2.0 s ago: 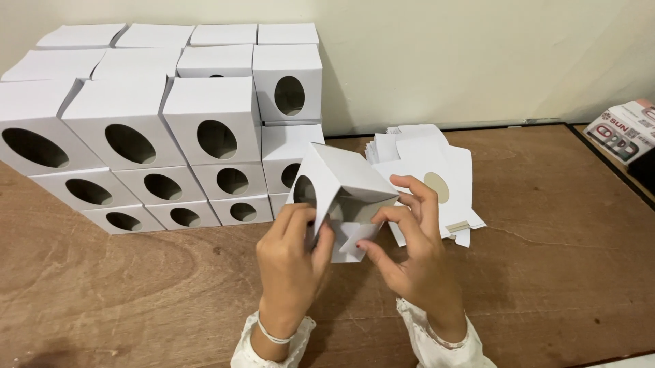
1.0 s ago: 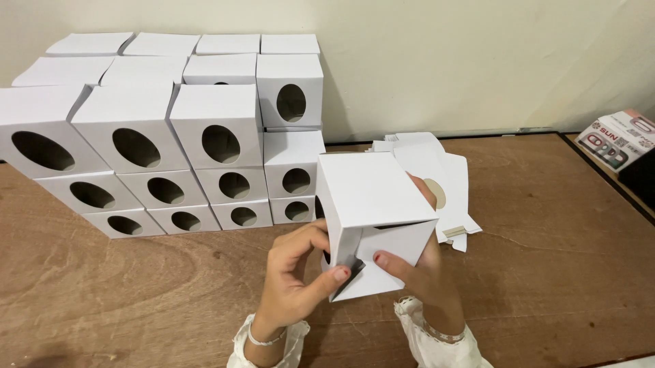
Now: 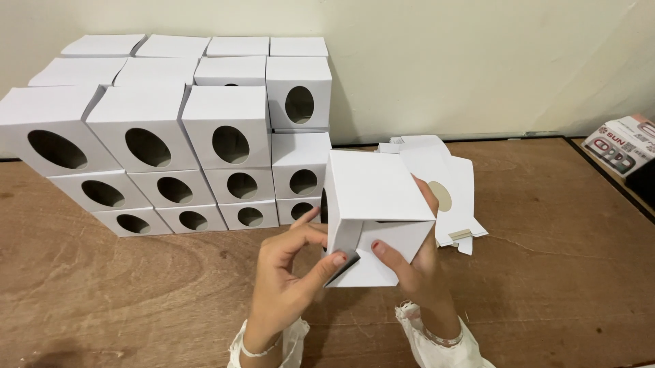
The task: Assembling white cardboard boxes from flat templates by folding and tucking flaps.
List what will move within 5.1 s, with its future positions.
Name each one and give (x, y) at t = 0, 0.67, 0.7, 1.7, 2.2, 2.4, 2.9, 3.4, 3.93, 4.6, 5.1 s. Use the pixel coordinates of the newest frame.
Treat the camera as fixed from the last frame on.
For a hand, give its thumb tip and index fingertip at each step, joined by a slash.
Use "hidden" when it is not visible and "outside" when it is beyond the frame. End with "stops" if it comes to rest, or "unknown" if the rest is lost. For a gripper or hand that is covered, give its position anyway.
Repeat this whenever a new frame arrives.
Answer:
white cardboard box with oval window: (376, 217) (373, 212) (369, 210) (312, 125) (304, 124) stops
white cardboard box template with oval window: (445, 194) (445, 194) (445, 194) (445, 194) (445, 194) (445, 194) (445, 194) (454, 211) (484, 193) (419, 223) (346, 227)
left hand: (344, 252)/(340, 252) (350, 269)/(339, 262) (351, 267)/(339, 262) (284, 196)/(272, 172) (297, 198)/(271, 167) (298, 199)/(272, 168) (357, 208)/(338, 173) (406, 222)/(386, 207) (439, 213)/(435, 181) (334, 297)/(368, 190) (341, 283)/(333, 181)
right hand: (377, 241)/(411, 179) (378, 268)/(400, 181) (375, 266)/(397, 179) (331, 146)/(343, 116) (315, 153)/(322, 146) (316, 161)/(333, 142) (385, 193)/(407, 167) (422, 215)/(437, 210) (441, 189)/(455, 176) (396, 229)/(399, 221) (372, 311)/(339, 222)

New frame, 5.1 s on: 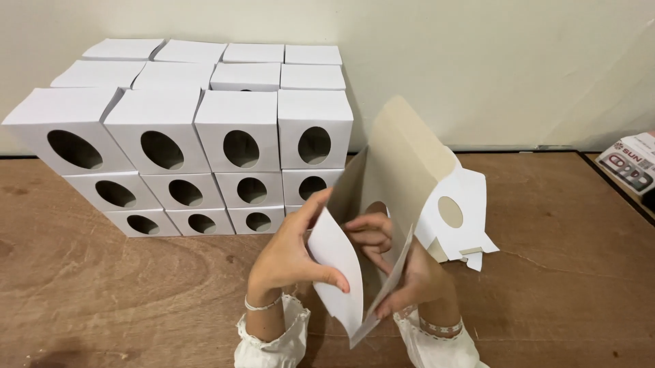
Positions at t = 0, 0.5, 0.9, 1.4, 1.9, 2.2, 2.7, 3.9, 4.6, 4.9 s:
white cardboard box template with oval window: (379, 230) (383, 201) (370, 221) (383, 218) (396, 222) (396, 234) (385, 211) (363, 208) (377, 211) (365, 204)
left hand: (351, 290)/(345, 186) (327, 211)/(320, 221) (269, 209)/(281, 238) (294, 220)/(299, 248) (299, 218)/(290, 252) (306, 283)/(360, 242) (387, 272)/(340, 182) (370, 251)/(358, 189) (385, 257)/(384, 206) (365, 252)/(343, 183)
right hand: (382, 320)/(350, 227) (403, 209)/(432, 187) (457, 210)/(438, 244) (473, 204)/(457, 242) (488, 212)/(479, 245) (480, 217)/(465, 238) (487, 230)/(505, 218) (368, 235)/(377, 244) (386, 225)/(382, 237) (368, 244)/(367, 242)

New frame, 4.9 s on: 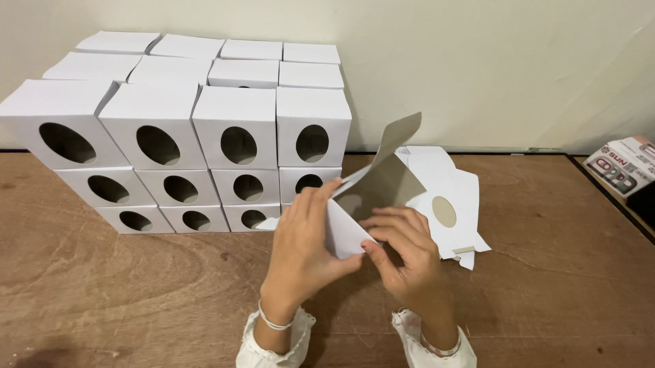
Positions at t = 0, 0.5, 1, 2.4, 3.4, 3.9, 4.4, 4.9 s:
white cardboard box template with oval window: (363, 202) (364, 191) (390, 269) (384, 282) (396, 290) (366, 223) (357, 213) (379, 216)
left hand: (362, 250)/(340, 181) (380, 266)/(375, 193) (349, 229)/(318, 180) (382, 252)/(379, 248) (396, 305)/(346, 181) (366, 254)/(365, 181) (350, 237)/(389, 189) (376, 236)/(367, 244)
right hand: (365, 242)/(364, 240) (416, 260)/(458, 182) (426, 223)/(423, 212) (405, 250)/(398, 248) (482, 230)/(463, 230) (486, 267)/(500, 254) (398, 234)/(399, 227) (416, 237)/(397, 247)

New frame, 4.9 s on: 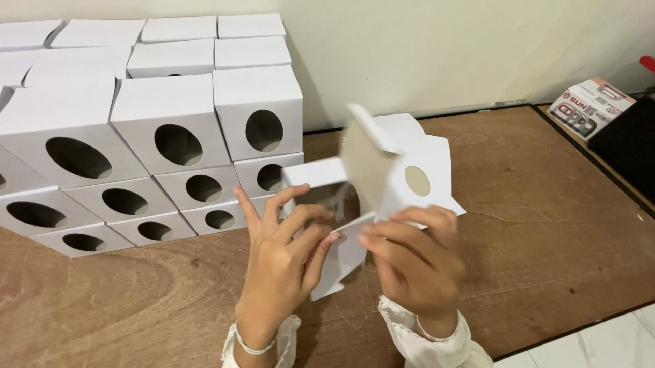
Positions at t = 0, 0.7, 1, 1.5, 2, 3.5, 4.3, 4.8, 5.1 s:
white cardboard box template with oval window: (338, 210) (349, 271) (357, 252) (349, 217) (382, 205) (363, 253) (348, 246) (348, 258) (344, 272)
left hand: (337, 232)/(329, 241) (345, 263)/(335, 269) (359, 255)/(348, 265) (334, 268)/(311, 283) (340, 243)/(321, 211) (354, 237)/(352, 222) (360, 254)/(329, 205) (351, 280)/(342, 257) (347, 278)/(343, 270)
right hand: (379, 229)/(361, 242) (366, 262)/(391, 272) (369, 251)/(366, 256) (407, 240)/(455, 170) (377, 244)/(476, 156) (390, 226)/(368, 208) (369, 232)/(370, 224) (378, 278)/(357, 253) (370, 270)/(350, 259)

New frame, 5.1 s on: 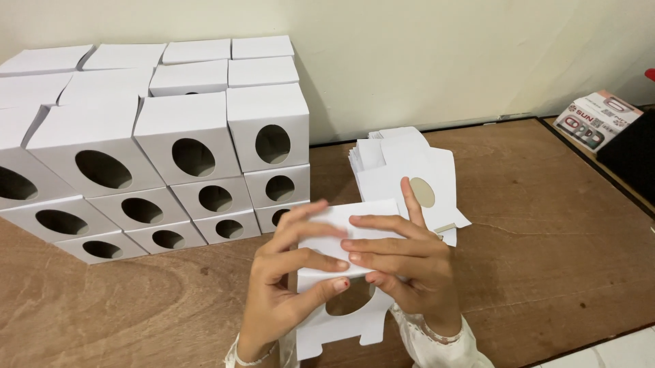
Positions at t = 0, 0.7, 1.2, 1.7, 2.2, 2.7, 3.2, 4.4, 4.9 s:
white cardboard box template with oval window: (346, 274) (355, 287) (353, 279) (357, 270) (361, 263) (361, 265) (361, 254) (354, 254) (346, 274)
left hand: (349, 280)/(344, 273) (338, 282)/(359, 277) (347, 291)/(339, 238) (348, 303)/(363, 268) (358, 290)/(340, 244) (350, 291)/(357, 255) (365, 291)/(374, 272) (301, 343)/(314, 325) (288, 337)/(294, 336)
right hand: (370, 272)/(352, 262) (381, 278)/(363, 272) (391, 290)/(366, 259) (409, 263)/(398, 222) (418, 248)/(410, 239) (406, 242)/(395, 239) (397, 234)/(415, 195) (408, 265)/(398, 190) (403, 268)/(368, 214)

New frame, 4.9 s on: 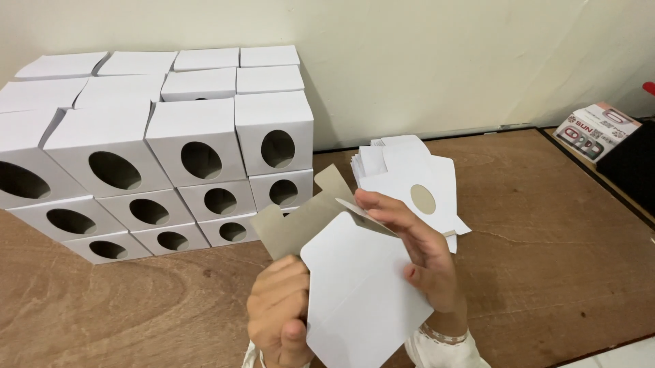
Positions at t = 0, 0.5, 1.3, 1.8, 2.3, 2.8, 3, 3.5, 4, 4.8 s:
white cardboard box template with oval window: (348, 271) (372, 285) (368, 300) (389, 305) (381, 299) (375, 278) (374, 279) (367, 246) (357, 260) (342, 221)
left hand: (293, 325)/(297, 330) (331, 298)/(323, 309) (253, 325)/(301, 336) (303, 286)/(325, 303) (302, 305)/(318, 309) (396, 313)/(384, 245) (391, 312)/(383, 282) (377, 278)/(368, 279) (359, 292)/(344, 288) (356, 277)/(345, 282)
right hand: (402, 265)/(369, 215) (451, 254)/(426, 286) (475, 296)/(424, 303) (538, 328)/(455, 308) (476, 229)/(415, 273) (469, 239)/(427, 263) (469, 250)/(425, 266) (388, 274)/(394, 284) (392, 270)/(398, 288) (365, 262)/(357, 257)

